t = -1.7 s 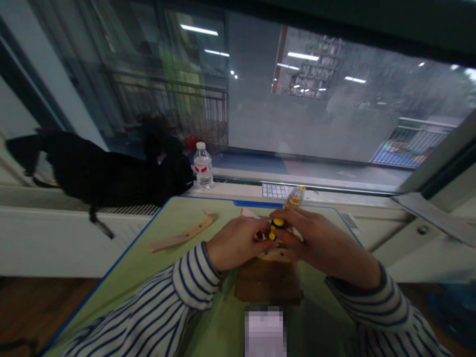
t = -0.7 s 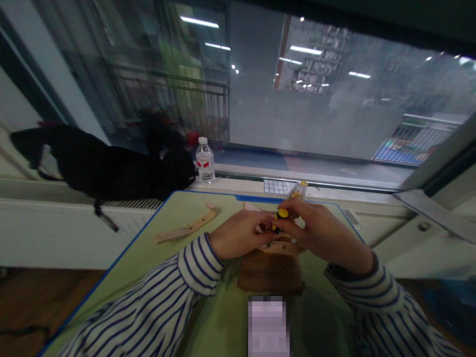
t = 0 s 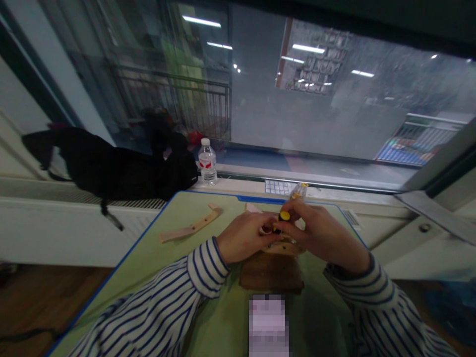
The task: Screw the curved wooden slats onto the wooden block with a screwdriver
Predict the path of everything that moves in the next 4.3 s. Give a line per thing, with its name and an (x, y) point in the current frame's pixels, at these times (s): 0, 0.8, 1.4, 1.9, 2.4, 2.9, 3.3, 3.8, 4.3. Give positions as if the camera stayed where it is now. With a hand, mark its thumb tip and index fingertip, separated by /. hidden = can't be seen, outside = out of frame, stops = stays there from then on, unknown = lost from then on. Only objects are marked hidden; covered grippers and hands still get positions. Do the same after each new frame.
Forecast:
right hand: (277, 225)/(282, 220) (284, 228)/(279, 218) (283, 225)/(284, 216) (282, 225)/(284, 218) (290, 230)/(280, 217) (287, 230)/(283, 218) stops

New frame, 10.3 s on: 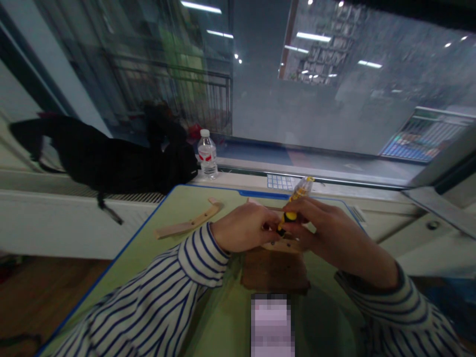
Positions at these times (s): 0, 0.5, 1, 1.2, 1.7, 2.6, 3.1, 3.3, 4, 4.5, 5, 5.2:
left hand: (280, 237)/(277, 239) (284, 239)/(275, 239) (280, 239)/(276, 241) (280, 238)/(276, 241) (283, 240)/(275, 239) (279, 239)/(278, 241) (259, 212)/(260, 207) (259, 216)/(262, 207) (253, 228)/(261, 216) (247, 238)/(249, 237) (245, 239)/(247, 240) (246, 239)/(248, 242)

